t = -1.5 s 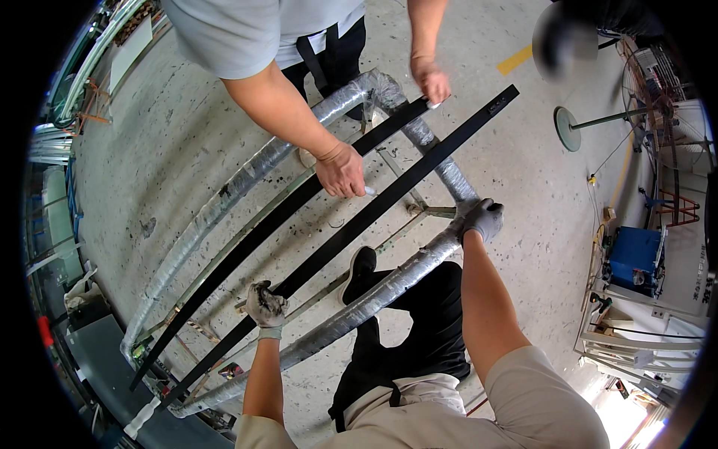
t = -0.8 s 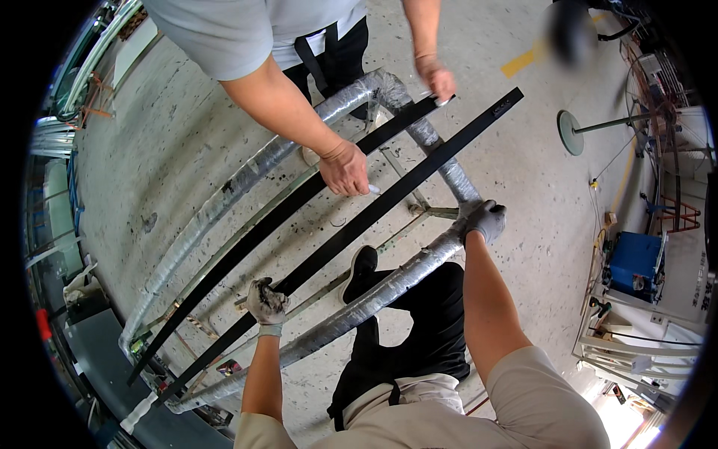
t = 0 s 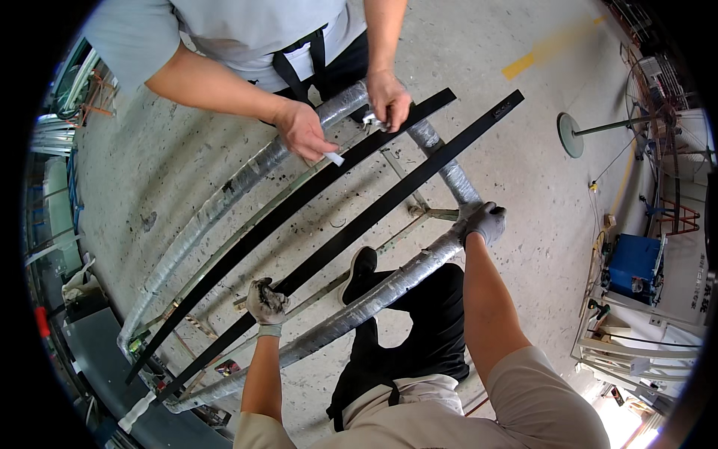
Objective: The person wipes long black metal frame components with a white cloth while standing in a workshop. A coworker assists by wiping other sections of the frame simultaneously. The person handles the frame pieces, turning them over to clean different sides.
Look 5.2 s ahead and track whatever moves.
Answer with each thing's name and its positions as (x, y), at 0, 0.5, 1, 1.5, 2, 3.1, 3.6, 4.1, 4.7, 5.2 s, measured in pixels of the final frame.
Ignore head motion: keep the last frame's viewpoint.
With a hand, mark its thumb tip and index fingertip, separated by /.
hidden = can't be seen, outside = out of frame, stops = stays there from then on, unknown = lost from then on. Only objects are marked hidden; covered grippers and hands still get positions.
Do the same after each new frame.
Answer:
long black metal bar: (347, 236) (347, 236) (347, 236) (347, 236) (347, 236) (347, 236) (347, 236) (215, 324) (219, 327) (215, 341)
small stained white cloth: (269, 294) (270, 295) (269, 295) (276, 287) (277, 285) (342, 392) hidden hidden hidden hidden
left hand: (259, 284)/(269, 282) (263, 284)/(268, 282) (262, 284)/(269, 283) (275, 280)/(280, 280) (280, 280)/(275, 273) (343, 388)/(344, 392) (420, 388)/(418, 386) (380, 407)/(383, 407) (404, 392)/(403, 388) (404, 391)/(402, 388)
right hand: (494, 204)/(491, 211) (494, 205)/(491, 212) (493, 205)/(490, 211) (489, 200)/(487, 205) (492, 190)/(490, 195) (464, 184)/(465, 189) (466, 189)/(473, 190) (298, 295)/(299, 282) (329, 270)/(320, 240) (328, 281)/(320, 263)

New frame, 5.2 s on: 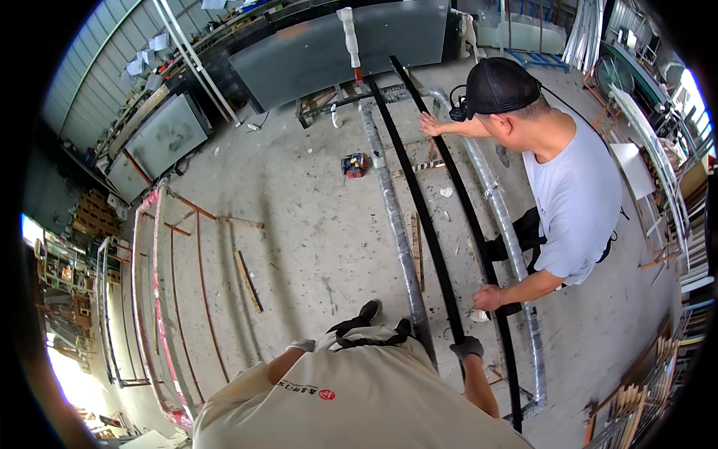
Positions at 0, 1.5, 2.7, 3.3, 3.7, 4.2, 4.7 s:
long black metal bar: (424, 213) (403, 159) stops
small stained white cloth: hidden (303, 169) (289, 94) (310, 89) (323, 86) (332, 81) (338, 94)
left hand: (316, 348)/(315, 345) (302, 156)/(307, 156) (295, 86)/(298, 87) (313, 87)/(319, 90) (327, 80)/(332, 85) (343, 80)/(344, 84) (348, 94)/(348, 100)
right hand: (451, 347)/(461, 344) (317, 171)/(323, 173) (294, 100)/(301, 106) (299, 87)/(314, 89) (315, 81)/(329, 82) (343, 104)/(344, 106) (333, 120)/(337, 121)

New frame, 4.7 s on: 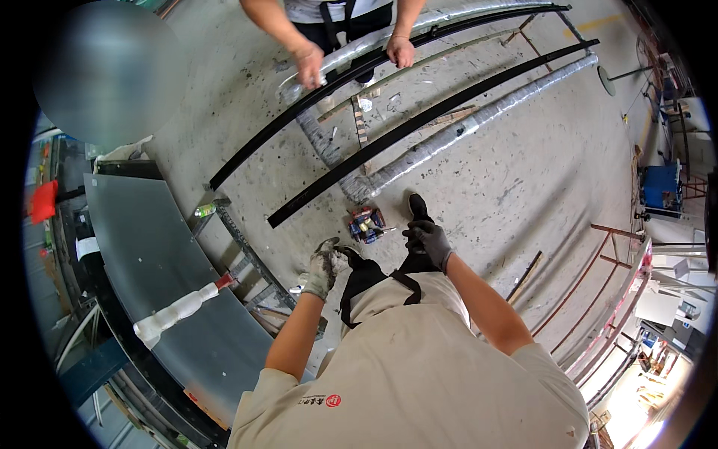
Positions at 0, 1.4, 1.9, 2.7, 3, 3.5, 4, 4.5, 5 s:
long black metal bar: (432, 113) (459, 111) (457, 113) (446, 121) (435, 129) (463, 90) stops
small stained white cloth: (334, 260) (392, 134) (406, 127) (351, 209) (366, 231) (343, 230) (376, 210) (429, 196) (435, 189)
left hand: (331, 240)/(337, 238) (399, 140)/(393, 132) (411, 127)/(407, 120) (341, 207)/(342, 199) (366, 229)/(366, 222) (343, 223)/(337, 213) (380, 200)/(381, 191) (434, 203)/(435, 191) (445, 187)/(440, 184)
right hand: (415, 228)/(409, 225) (459, 96)/(465, 96) (459, 96)/(465, 96) (460, 97)/(466, 97) (464, 94)/(469, 96) (434, 162)/(431, 161) (411, 183)/(399, 171) (437, 194)/(423, 180) (451, 187)/(447, 185)

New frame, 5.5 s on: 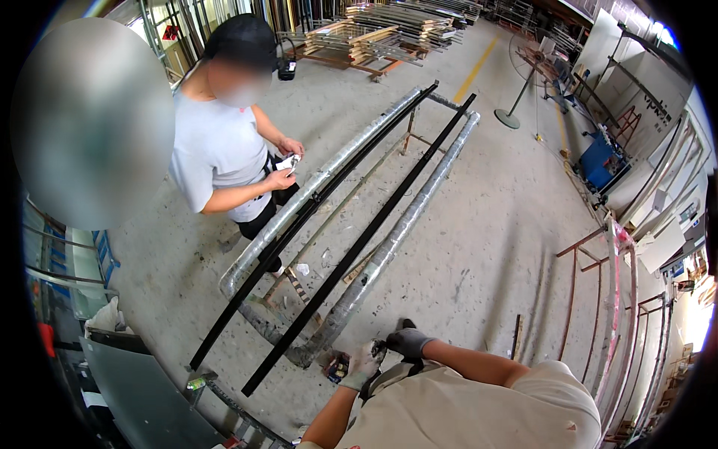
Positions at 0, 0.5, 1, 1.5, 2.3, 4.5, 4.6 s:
long black metal bar: (372, 229) (372, 229) (372, 229) (372, 229) (399, 216) (390, 204) (390, 204)
small stained white cloth: (376, 350) (389, 308) (403, 235) (403, 211) (389, 230) (398, 223) (399, 231)
left hand: (384, 348)/(383, 343) (397, 305)/(396, 305) (409, 232)/(409, 233) (406, 204)/(407, 207) (383, 221)/(379, 219) (387, 220)/(394, 220) (388, 219)/(394, 220)
right hand: (389, 346)/(391, 345) (416, 304)/(416, 298) (465, 249)/(462, 248) (471, 211)/(471, 213) (426, 174)/(424, 177) (431, 164)/(430, 169) (433, 167)/(432, 171)

